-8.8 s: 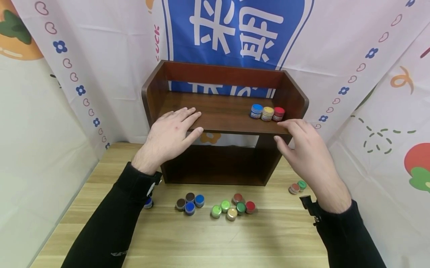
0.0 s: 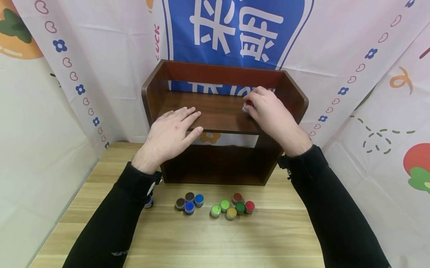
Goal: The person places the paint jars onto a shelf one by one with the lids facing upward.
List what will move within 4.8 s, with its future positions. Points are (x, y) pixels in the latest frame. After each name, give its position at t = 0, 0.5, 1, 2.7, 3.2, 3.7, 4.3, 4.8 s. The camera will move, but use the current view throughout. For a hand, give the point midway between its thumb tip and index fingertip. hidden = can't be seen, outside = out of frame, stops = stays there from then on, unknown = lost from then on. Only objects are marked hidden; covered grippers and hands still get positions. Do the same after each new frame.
right hand: (239, 105) (236, 106) (236, 106) (267, 134) (273, 146) (279, 154) (284, 159) (288, 164)

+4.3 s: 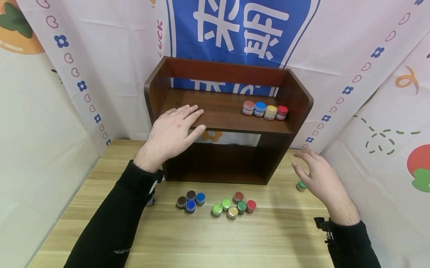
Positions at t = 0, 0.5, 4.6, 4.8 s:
paint jar with green lid: (302, 186) (302, 186) (294, 162) (290, 159)

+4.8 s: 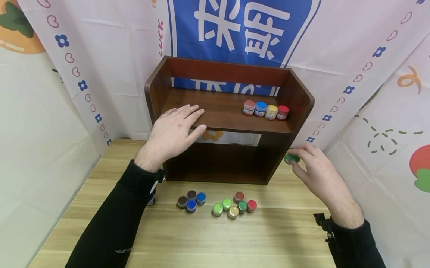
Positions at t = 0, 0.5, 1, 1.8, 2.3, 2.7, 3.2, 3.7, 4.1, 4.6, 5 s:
paint jar with green lid: (291, 159) (281, 148) (272, 135) (257, 115) (251, 107) (244, 102) (238, 103) (237, 107) stops
right hand: (283, 160) (274, 150) (265, 135) (249, 114) (243, 105) (235, 102) (229, 102) (229, 104) (229, 104) (236, 110) (242, 117)

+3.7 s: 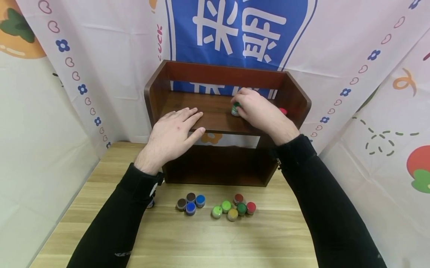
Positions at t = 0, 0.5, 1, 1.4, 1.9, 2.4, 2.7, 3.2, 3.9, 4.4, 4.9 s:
right hand: (228, 107) (228, 107) (235, 112) (240, 119) (247, 132) (250, 149) (251, 158) (249, 173) (248, 186) (246, 196) (242, 203)

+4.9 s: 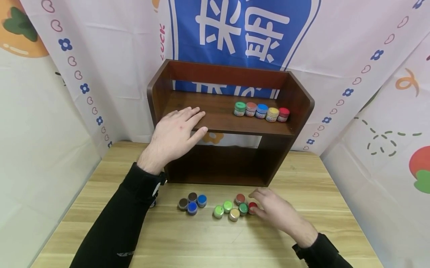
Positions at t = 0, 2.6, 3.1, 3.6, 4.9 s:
paint jar with red lid: (252, 208) (257, 178) (258, 165) (258, 153) (241, 115)
right hand: (244, 202) (249, 179) (251, 165) (251, 153) (232, 117)

